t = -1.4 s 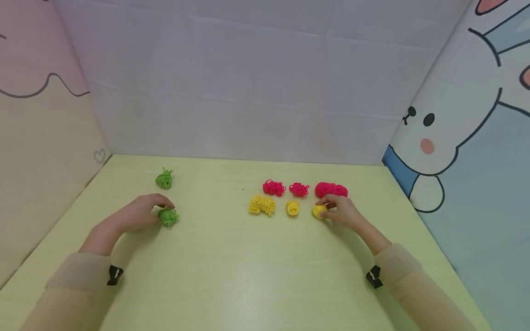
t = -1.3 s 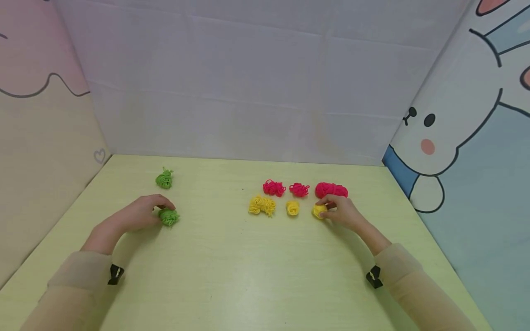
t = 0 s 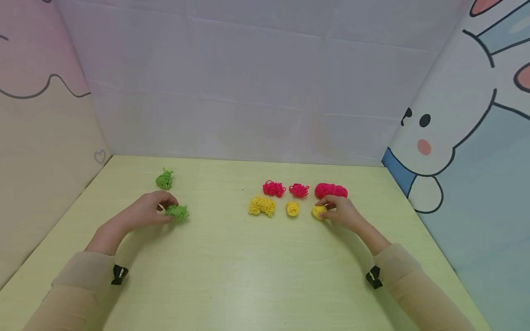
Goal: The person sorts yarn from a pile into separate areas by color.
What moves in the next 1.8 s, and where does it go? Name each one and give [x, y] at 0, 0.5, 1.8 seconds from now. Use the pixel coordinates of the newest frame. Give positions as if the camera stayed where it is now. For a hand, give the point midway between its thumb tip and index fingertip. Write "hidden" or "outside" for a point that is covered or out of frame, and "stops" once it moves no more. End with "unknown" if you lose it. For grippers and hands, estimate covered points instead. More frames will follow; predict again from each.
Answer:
left hand: [174, 213] [183, 207] unknown

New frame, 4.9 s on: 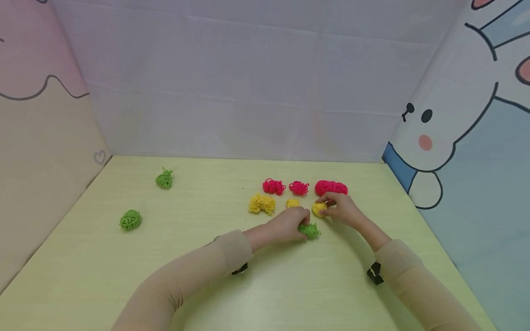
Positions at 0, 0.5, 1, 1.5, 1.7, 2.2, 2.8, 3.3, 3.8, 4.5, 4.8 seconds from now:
left hand: [307, 233] [305, 232] [293, 218] [267, 202] [254, 196] [218, 193] [172, 197] [144, 202] [132, 211] [132, 219] [134, 219]
right hand: [317, 208] [317, 208] [317, 207] [321, 203] [323, 203] [321, 208] [313, 220] [307, 228] stops

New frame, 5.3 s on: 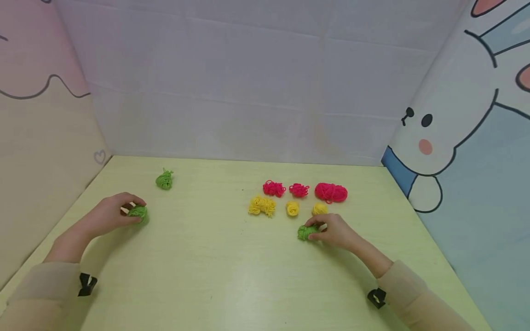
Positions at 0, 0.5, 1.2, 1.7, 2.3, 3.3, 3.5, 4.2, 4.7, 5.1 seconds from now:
round green yarn ball: [138, 213] [144, 204] [158, 193] [172, 192] [198, 189] [252, 201] [261, 206] [276, 221] [276, 226] [277, 229]
left hand: [141, 213] [149, 205] [162, 195] [176, 192] [201, 189] [256, 203] [264, 207] [277, 221] [277, 226] [279, 229]

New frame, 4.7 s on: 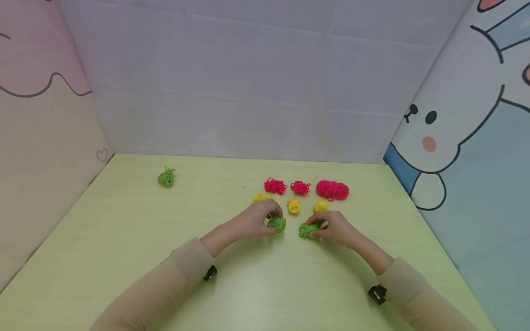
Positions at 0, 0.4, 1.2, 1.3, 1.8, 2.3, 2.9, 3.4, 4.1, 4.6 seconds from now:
left hand: [278, 224] [280, 227] [276, 226] [275, 225] [266, 214] [251, 200] [230, 182] [210, 169] [181, 161] [170, 164]

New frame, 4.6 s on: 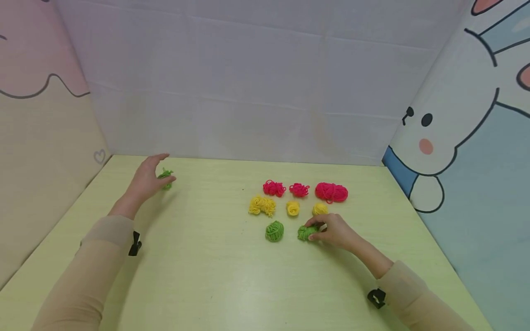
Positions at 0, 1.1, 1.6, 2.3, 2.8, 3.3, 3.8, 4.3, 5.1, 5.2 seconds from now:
green yarn ball with loose ends: [166, 180] [164, 180] [165, 182] [167, 181] [172, 171] [171, 168] [176, 168] [187, 173] [212, 191] [215, 194]
left hand: [169, 166] [168, 180] [167, 182] [169, 179] [175, 173] [172, 170] [178, 170] [190, 174] [214, 195] [217, 198]

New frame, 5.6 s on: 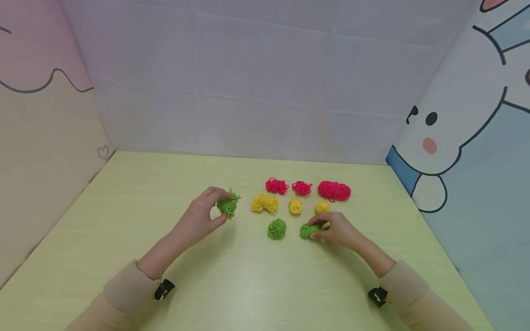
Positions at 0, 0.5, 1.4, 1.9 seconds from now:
green yarn ball with loose ends: [227, 205] [235, 217] [239, 226] [238, 226]
left hand: [227, 208] [235, 221] [238, 227] [237, 228]

